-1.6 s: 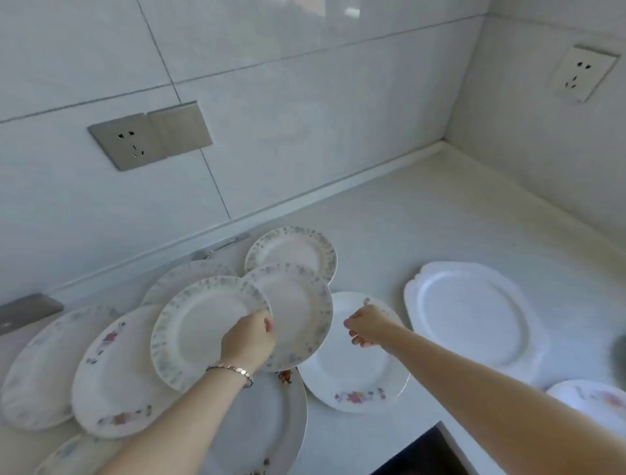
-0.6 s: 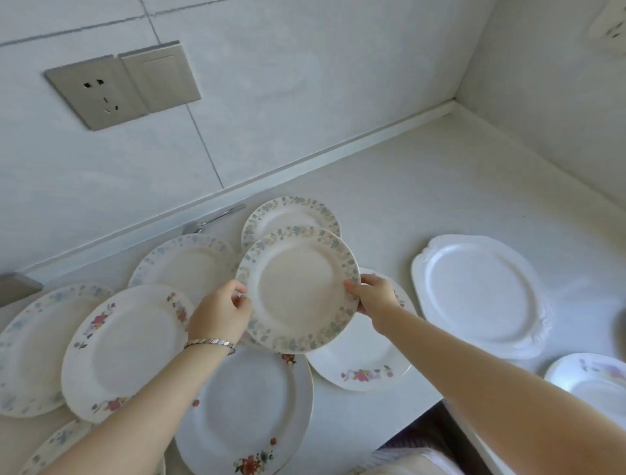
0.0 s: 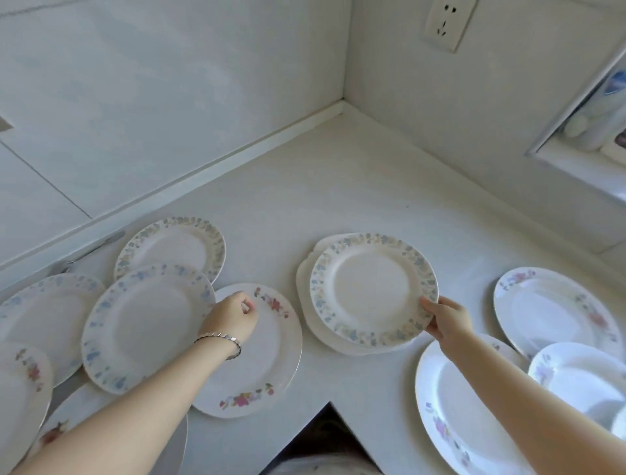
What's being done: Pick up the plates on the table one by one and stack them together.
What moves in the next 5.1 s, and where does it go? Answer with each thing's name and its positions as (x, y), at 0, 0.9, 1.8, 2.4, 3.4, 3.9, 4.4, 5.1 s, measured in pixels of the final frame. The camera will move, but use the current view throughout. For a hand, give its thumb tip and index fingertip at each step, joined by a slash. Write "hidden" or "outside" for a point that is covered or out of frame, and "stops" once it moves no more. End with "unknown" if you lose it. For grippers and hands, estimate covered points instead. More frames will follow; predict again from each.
plate with dense blue-green floral rim: (374, 290) (366, 291) (363, 301) (363, 301) hidden hidden hidden hidden
plate with blue floral rim: (149, 328) (149, 328) (149, 328) (145, 330) (376, 300) (367, 301) (364, 299) (360, 301)
left hand: (248, 305)/(254, 307) (238, 319)/(245, 316) (201, 341)/(206, 339) (113, 387)/(118, 388) (229, 344)/(236, 344) (218, 349)/(224, 344) (211, 355)/(218, 349) (161, 383)/(167, 378)
right hand: (420, 302)/(416, 299) (407, 305)/(425, 304) (331, 309)/(335, 289) (200, 336)/(201, 330) (423, 328)/(417, 320) (416, 337)/(422, 339) (407, 341)/(405, 338) (278, 361)/(288, 359)

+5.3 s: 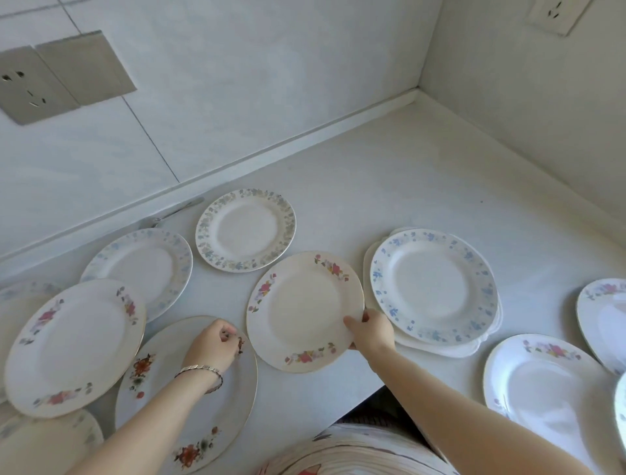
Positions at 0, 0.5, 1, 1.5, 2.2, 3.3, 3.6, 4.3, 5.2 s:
white plate with pink flowers: (305, 312) (433, 281) (442, 295) (433, 287) (436, 282) hidden hidden hidden hidden
plate with dense blue-green floral rim: (246, 230) (246, 230) (246, 230) (246, 230) (247, 226) (433, 280) (447, 289) (436, 287) (432, 287)
left hand: (228, 342)/(237, 337) (261, 332)/(269, 330) (275, 321)/(285, 319) (277, 325)/(286, 323) (237, 265)/(237, 263) (375, 298)/(379, 288) (391, 308)/(396, 300) (388, 291)/(374, 296) (142, 396)/(150, 402)
right hand: (348, 319)/(348, 320) (488, 302)/(488, 303) (488, 324)/(487, 321) (477, 319)/(496, 323) (344, 272)/(342, 271) (530, 320)/(525, 320) (533, 330)/(527, 329) (517, 330)/(513, 329) (253, 342)/(257, 339)

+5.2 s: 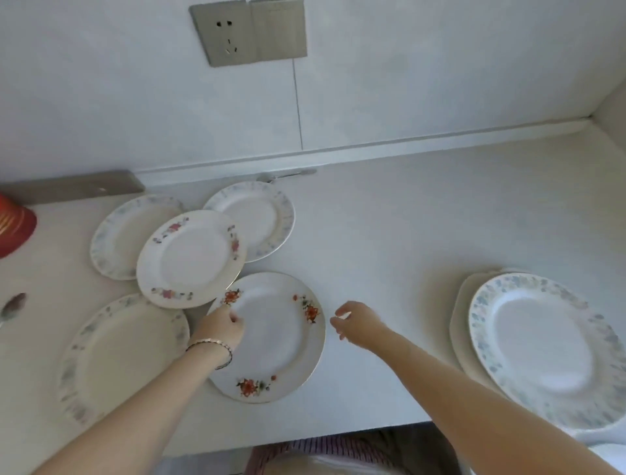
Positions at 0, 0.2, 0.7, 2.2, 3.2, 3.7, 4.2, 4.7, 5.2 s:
white plate with orange flowers: (264, 337) (263, 336) (293, 332) (555, 353) hidden hidden (555, 360) stops
white plate with pink flowers: (191, 258) (191, 258) (191, 258) (191, 258) (191, 258) (212, 263) (369, 266) (587, 338) (567, 358)
left hand: (230, 322)/(235, 329) (209, 331)/(213, 333) (224, 323)/(228, 328) (361, 305)/(368, 312) (146, 322)/(146, 328) (128, 309)/(126, 317) (254, 282)/(255, 290) (399, 299)/(406, 307) (403, 296)/(410, 304)
right hand: (332, 318)/(333, 318) (310, 316)/(313, 327) (350, 313)/(345, 322) outside/(614, 422) (219, 299)/(241, 290) (237, 282)/(238, 276) (421, 289)/(416, 282) outside outside

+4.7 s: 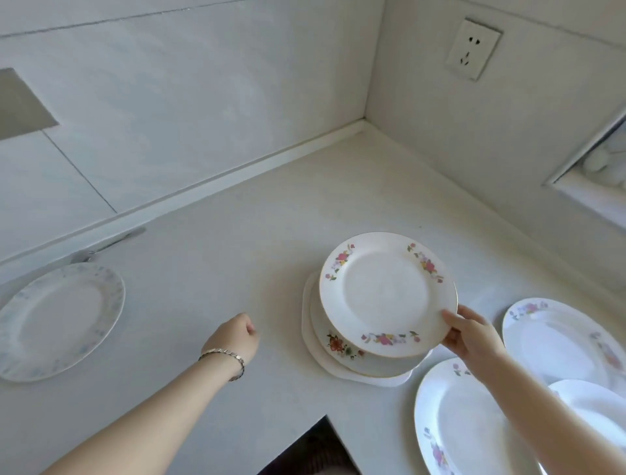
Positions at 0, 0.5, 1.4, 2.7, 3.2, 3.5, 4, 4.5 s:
white plate with pink flowers: (388, 294) (388, 314) (350, 308) (350, 308) (350, 308) (350, 308) (350, 308) hidden
plate with pale blue floral rim: (59, 321) (59, 321) (59, 321) (61, 333) (236, 323) (372, 314) (399, 317) (375, 312)
left hand: (243, 330)/(250, 334) (248, 324)/(253, 330) (218, 343)/(225, 348) outside (127, 372)/(133, 378) (226, 350)/(234, 354) (240, 336)/(246, 343) (229, 339)/(233, 347)
right hand: (441, 314)/(434, 308) (440, 337)/(432, 328) (371, 309)/(376, 288) (109, 341)/(110, 338) (302, 323)/(294, 327) (432, 324)/(424, 325) (448, 338)/(441, 345) (419, 326)/(446, 322)

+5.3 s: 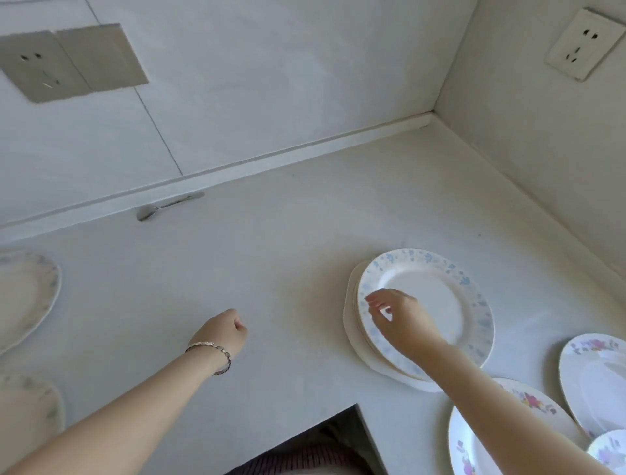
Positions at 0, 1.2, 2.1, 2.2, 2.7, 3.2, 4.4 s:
plate with blue floral rim: (20, 421) (10, 436) (445, 327) (459, 327) (429, 319) stops
left hand: (231, 325)/(238, 330) outside (241, 338)/(247, 344) (258, 338)/(263, 343) (274, 322)/(278, 330) (273, 319)/(279, 327) outside
right hand: (375, 307)/(365, 298) (41, 386)/(41, 384) (510, 347)/(518, 350) (519, 350)/(524, 352) (479, 334)/(482, 340) (452, 331)/(475, 309) outside/(9, 332)

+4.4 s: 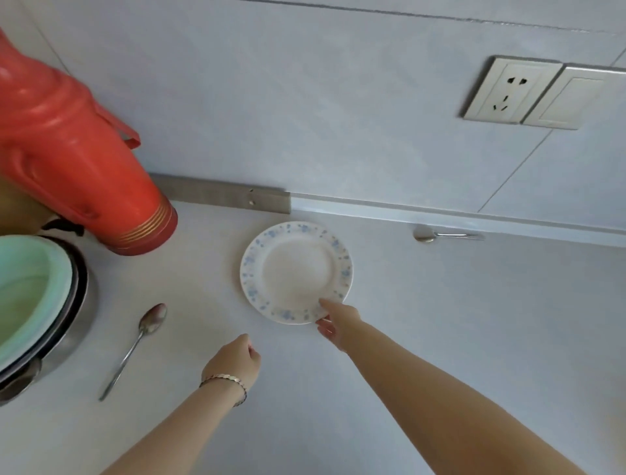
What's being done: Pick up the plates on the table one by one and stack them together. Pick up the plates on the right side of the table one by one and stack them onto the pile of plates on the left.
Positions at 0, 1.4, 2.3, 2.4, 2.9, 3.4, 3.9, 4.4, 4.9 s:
plate with blue floral rim: (296, 272) outside outside outside outside stops
left hand: (245, 347)/(248, 357) (609, 439)/(617, 452) outside outside outside outside outside outside outside
right hand: (316, 304)/(319, 307) outside outside outside outside unknown

